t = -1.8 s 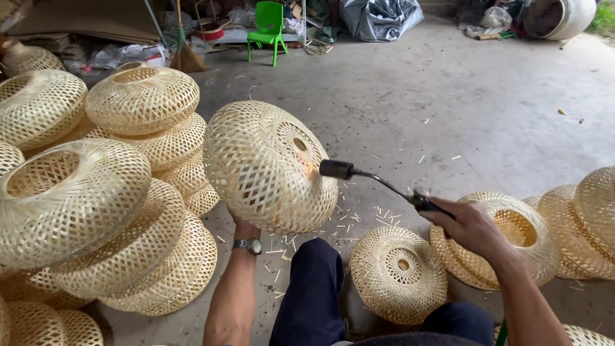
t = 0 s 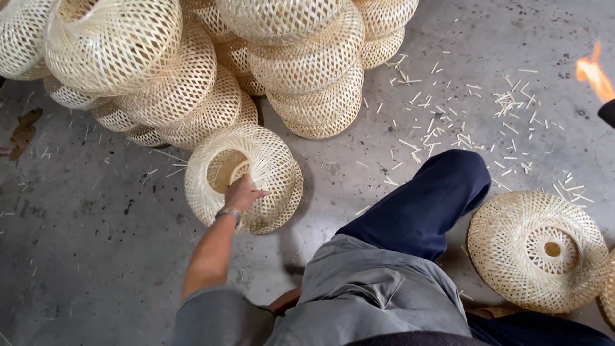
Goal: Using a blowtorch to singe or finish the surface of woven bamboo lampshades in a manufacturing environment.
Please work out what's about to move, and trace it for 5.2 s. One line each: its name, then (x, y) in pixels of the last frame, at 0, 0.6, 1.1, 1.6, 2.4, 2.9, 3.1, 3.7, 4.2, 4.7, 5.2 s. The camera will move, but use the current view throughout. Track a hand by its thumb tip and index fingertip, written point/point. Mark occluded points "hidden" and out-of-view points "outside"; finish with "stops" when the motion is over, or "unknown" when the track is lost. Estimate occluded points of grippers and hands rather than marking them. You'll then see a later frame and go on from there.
woven bamboo lampshade: (241, 177) (251, 186) (272, 176) hidden hidden hidden hidden hidden hidden hidden hidden
woven bamboo lampshade: outside outside outside outside outside outside outside (567, 252) (590, 273) outside outside
left hand: (270, 194)/(252, 178) (269, 214)/(252, 181) (356, 177)/(356, 141) (545, 280)/(563, 268) outside outside outside (508, 263)/(552, 259) (517, 277)/(566, 270) outside outside

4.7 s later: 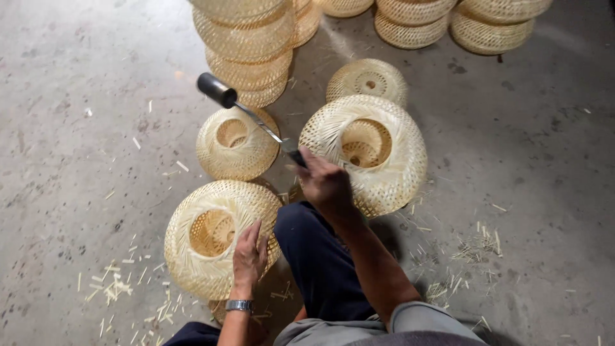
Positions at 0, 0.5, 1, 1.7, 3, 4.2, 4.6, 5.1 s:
gas blowtorch: (261, 125) (397, 125) (415, 113) (272, 205) (180, 195) (101, 210) (80, 232) (91, 216)
woven bamboo lampshade: (222, 240) (217, 252) (217, 252) hidden hidden hidden hidden hidden
large woven bamboo lampshade: (363, 156) (355, 168) (284, 115) (197, 248) (185, 264) (181, 272) (182, 271) (178, 275)
left hand: (268, 236)/(259, 218) (353, 213)/(369, 172) (296, 176)/(284, 142) (237, 290)/(205, 252) (199, 315)/(141, 330) (202, 315)/(141, 334) (207, 311)/(144, 331) (209, 311)/(144, 332)
right hand: (295, 168)/(302, 146) (410, 177)/(423, 165) (426, 162)/(431, 157) (316, 210)/(309, 196) (206, 196)/(218, 182) (118, 206)/(139, 189) (98, 222)/(112, 203) (104, 210)/(118, 194)

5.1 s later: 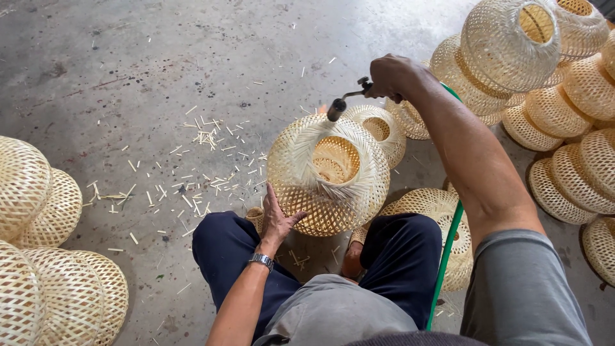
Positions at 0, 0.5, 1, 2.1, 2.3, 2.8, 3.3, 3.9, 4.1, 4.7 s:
gas blowtorch: (356, 93) (379, 104) (428, 148) (409, 207) (395, 205) (352, 188) (334, 173) (305, 154) (293, 141) (271, 116)
left hand: (308, 215)/(265, 182) (307, 214)/(265, 182) (306, 213)/(266, 181) (295, 205)/(263, 183) (282, 199)/(257, 182) (241, 195)/(229, 188) (239, 196)/(228, 187) (279, 202)/(258, 193) (297, 208)/(266, 199) (302, 210)/(285, 203)
right hand: (366, 98)/(385, 99) (395, 111)/(419, 113) (458, 164)/(460, 166) (440, 240)/(442, 221) (426, 237)/(431, 217) (389, 206)/(389, 192) (364, 189)/(371, 175) (337, 153)/(343, 151) (324, 135)/(334, 139) (291, 109)/(309, 107)

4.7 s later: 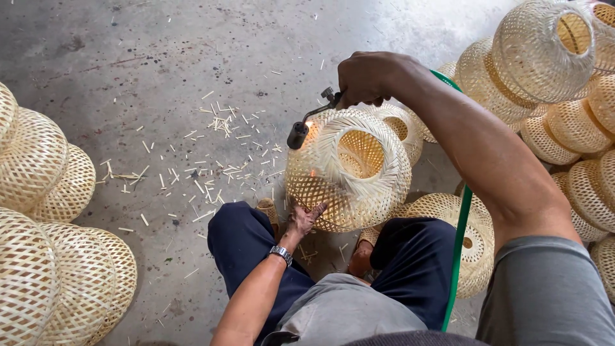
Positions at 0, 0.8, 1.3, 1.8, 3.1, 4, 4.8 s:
gas blowtorch: (319, 110) (353, 93) (423, 103) (462, 142) (400, 183) (452, 192) (472, 210)
left hand: (326, 207)/(307, 197) (328, 207)/(309, 197) (325, 206)/(302, 195) (321, 207)/(293, 195) (317, 204)/(291, 192) (314, 201)/(290, 190) (303, 193)/(288, 186)
right hand: (341, 105)/(360, 105) (374, 95)/(396, 96) (440, 107)/(460, 113) (484, 154)/(502, 165) (434, 203)/(433, 196) (475, 217)/(481, 213) (496, 238)/(494, 234)

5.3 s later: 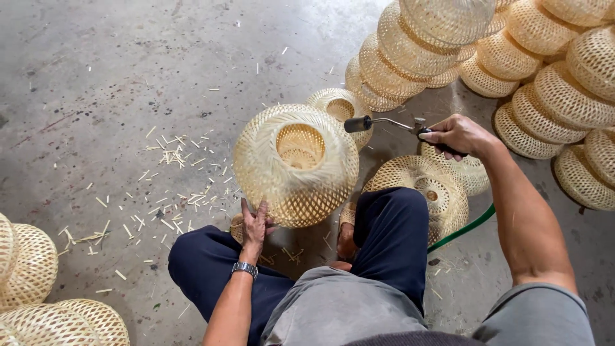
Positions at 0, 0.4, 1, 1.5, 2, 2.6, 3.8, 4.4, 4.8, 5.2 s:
gas blowtorch: (399, 124) (389, 112) (326, 93) (338, 164) (343, 160) (341, 118) (350, 150) (358, 142) stops
large woven bamboo lampshade: (296, 165) (294, 166) (296, 166) (299, 164) (305, 158) (273, 100) (333, 106) (342, 113) (341, 123) (323, 151)
left hand: (265, 203)/(243, 199) (272, 205)/(242, 199) (272, 203)/(243, 198) (278, 196)/(247, 178) (322, 179)/(313, 165) (294, 155)/(288, 159) (289, 169)/(289, 163) (298, 174)/(297, 168) (309, 178)/(307, 172) (318, 182)/(313, 173)
right hand: (424, 138)/(424, 145) (411, 121)/(420, 131) (348, 98)/(356, 103) (369, 189)/(362, 169) (370, 199)/(367, 177) (368, 137)/(370, 135) (383, 172)/(375, 161) (388, 172)/(381, 157) (389, 174)/(381, 155) (382, 178)/(378, 155)

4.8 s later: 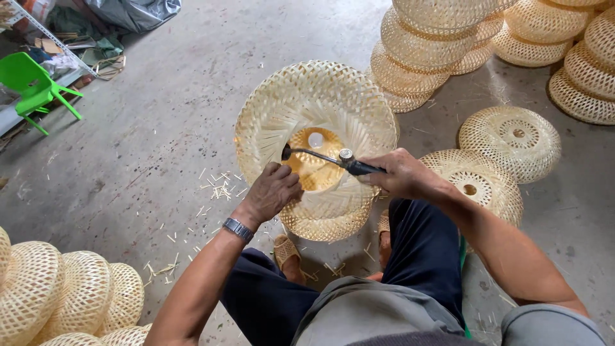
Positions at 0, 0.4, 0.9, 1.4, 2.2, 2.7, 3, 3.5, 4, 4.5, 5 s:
gas blowtorch: (329, 159) (331, 158) (321, 161) (308, 158) (278, 154) (282, 132) (291, 135) (295, 148) (296, 137) (297, 151) (322, 159)
large woven bamboo lampshade: (316, 139) (301, 169) (291, 183) (251, 171) (233, 139) (231, 138) (238, 142) (252, 141) (259, 138) (268, 137) (268, 136)
left hand: (297, 196)/(294, 191) (303, 198)/(296, 191) (312, 193)/(305, 179) (316, 186)/(308, 180) (295, 183)/(285, 177) (276, 192)/(270, 193) (277, 189)/(274, 186) (277, 192)/(283, 180) (279, 196)/(288, 179) (280, 201)/(293, 182) (283, 200)/(296, 180)
right hand: (361, 179)/(353, 162) (361, 184)/(355, 162) (359, 193)/(357, 172) (346, 181)/(336, 160) (295, 148)/(291, 149) (306, 149)/(307, 146) (320, 151)/(316, 142) (331, 151)/(320, 137) (329, 159)/(323, 142) (333, 174)/(327, 154) (360, 164)/(354, 157)

